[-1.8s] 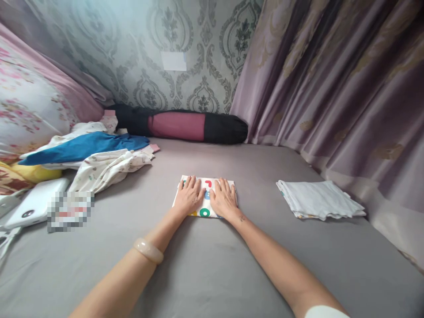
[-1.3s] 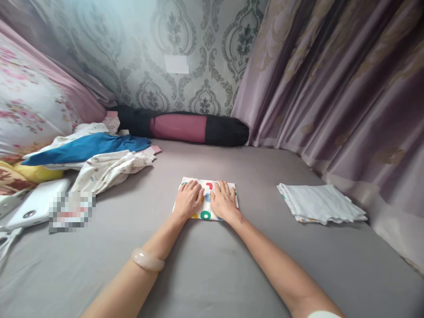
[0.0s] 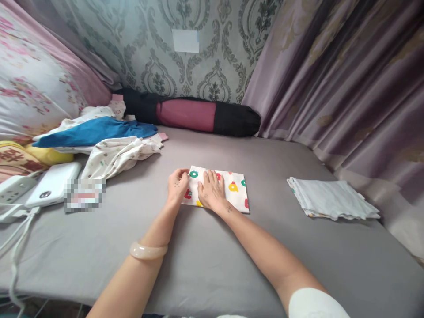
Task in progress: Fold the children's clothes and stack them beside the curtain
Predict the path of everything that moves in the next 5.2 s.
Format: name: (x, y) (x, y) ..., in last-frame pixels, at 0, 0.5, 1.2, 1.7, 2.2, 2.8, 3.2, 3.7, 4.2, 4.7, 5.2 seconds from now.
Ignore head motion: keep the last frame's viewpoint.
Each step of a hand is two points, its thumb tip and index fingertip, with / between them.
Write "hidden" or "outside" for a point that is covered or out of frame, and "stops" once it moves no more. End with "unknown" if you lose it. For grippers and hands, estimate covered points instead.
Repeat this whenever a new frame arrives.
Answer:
left hand: (187, 174)/(191, 172) (183, 173)/(186, 170) (181, 172)/(184, 170) (187, 174)/(191, 171) (194, 182)/(200, 177) (204, 185)/(207, 180) (205, 185)/(207, 179) (208, 187)/(206, 177) (212, 180)/(208, 173) stops
right hand: (200, 182)/(206, 172) (191, 180)/(197, 169) (182, 188)/(186, 177) (195, 184)/(198, 172) (201, 185)/(203, 173) (210, 186)/(213, 175) (214, 184)/(216, 174) (216, 183)/(219, 174) (223, 183)/(228, 174) (229, 182)/(234, 174) (220, 185)/(226, 175)

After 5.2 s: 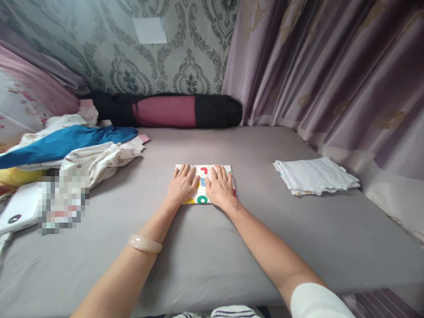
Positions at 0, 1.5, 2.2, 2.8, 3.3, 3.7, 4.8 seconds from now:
white garment with colorful letter print: (203, 184) (202, 183) (202, 171) (202, 173) stops
left hand: (198, 177)/(196, 168) (191, 167)/(191, 167) (184, 151)/(188, 150) (176, 190)/(191, 187) (193, 177)/(194, 179) (200, 171)/(201, 163) (201, 170)/(202, 159)
right hand: (207, 178)/(212, 168) (218, 166)/(217, 167) (224, 152)/(218, 153) (228, 185)/(218, 187) (218, 176)/(211, 175) (205, 172)/(204, 162) (203, 170)/(203, 159)

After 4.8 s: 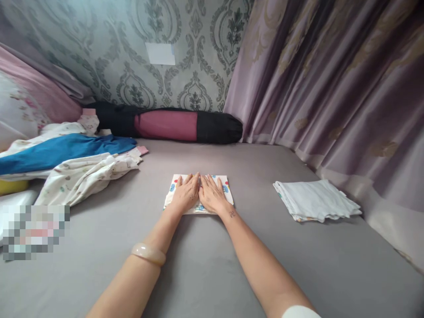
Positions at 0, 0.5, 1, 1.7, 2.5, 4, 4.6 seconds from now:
left hand: (198, 188)/(201, 176) (198, 185)/(198, 175) (198, 185)/(198, 178) (187, 182)/(185, 176) (178, 192)/(179, 185) (163, 194)/(168, 194) (161, 193)/(166, 193)
right hand: (201, 188)/(201, 176) (203, 187)/(203, 176) (204, 187)/(204, 177) (214, 183)/(218, 175) (211, 185)/(216, 176) (186, 188)/(192, 177) (181, 187)/(187, 177)

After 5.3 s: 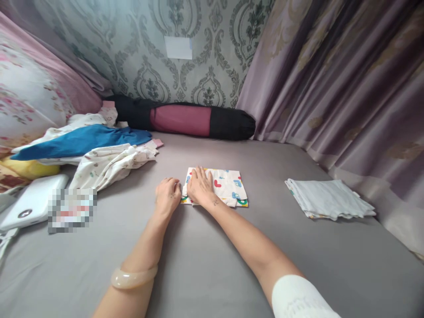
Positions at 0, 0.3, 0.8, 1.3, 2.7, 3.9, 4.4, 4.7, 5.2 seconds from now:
white garment with colorful letter print: (214, 187) (215, 187) (214, 187) (213, 187) (214, 187) (213, 187) (252, 179) (291, 183) (330, 185)
left hand: (177, 183)/(181, 183) (175, 182)/(180, 181) (186, 183)/(189, 180) (199, 191)/(200, 183) (195, 186)/(193, 179) (197, 172)/(189, 176) (233, 166)/(227, 169) (273, 172)/(268, 175) (308, 182)/(307, 184)
right hand: (190, 179)/(193, 169) (186, 180)/(189, 170) (193, 179)/(193, 171) (205, 181)/(205, 171) (240, 175)/(236, 173) (239, 186)/(245, 187) (277, 178)/(281, 180) (316, 177)/(318, 178) (353, 182)/(353, 182)

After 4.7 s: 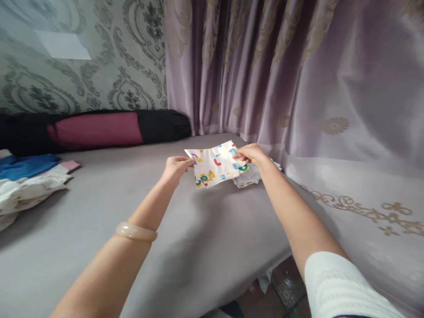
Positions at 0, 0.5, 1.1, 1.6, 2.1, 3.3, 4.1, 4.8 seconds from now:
white garment with colorful letter print: (216, 164) (251, 155) (257, 159) (256, 160) (254, 164) stops
left hand: (196, 160)/(195, 163) (231, 159)/(231, 161) (237, 165)/(236, 166) (233, 171)/(235, 173) (181, 177)/(181, 178) (143, 183)/(141, 181) stops
right hand: (235, 153)/(236, 154) (261, 150)/(261, 150) (266, 154)/(266, 154) (267, 157)/(265, 158) (265, 161)/(266, 160) (256, 154)/(257, 154) (246, 159)/(249, 156) (238, 164)/(243, 160)

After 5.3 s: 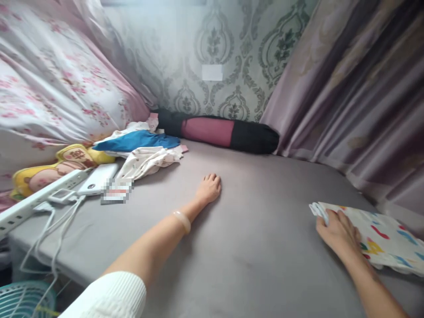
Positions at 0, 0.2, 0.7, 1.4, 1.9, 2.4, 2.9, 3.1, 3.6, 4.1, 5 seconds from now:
cream baby garment with tiny print: (147, 162) (147, 162) (147, 162) (147, 162) (148, 160) (170, 157) (199, 174) (208, 178) (218, 186) (230, 179) (233, 202)
left hand: (220, 183)/(220, 181) (220, 183)/(220, 181) (212, 181)/(209, 181) (163, 174)/(165, 172) (152, 177)/(154, 171) (169, 157)/(169, 152) (202, 162)/(202, 155) (215, 169)/(214, 158) (241, 207)/(233, 171) (228, 195)/(235, 180) (233, 199)/(232, 199)
right hand: (319, 215)/(322, 209) (290, 210)/(292, 201) (233, 198)/(236, 190) (231, 199)/(234, 191) (231, 199)/(234, 191) (231, 199)/(234, 192) (235, 197)/(233, 188) (236, 194)/(232, 184) (245, 190)/(242, 175) (269, 177)/(266, 168) (255, 192)/(247, 194)

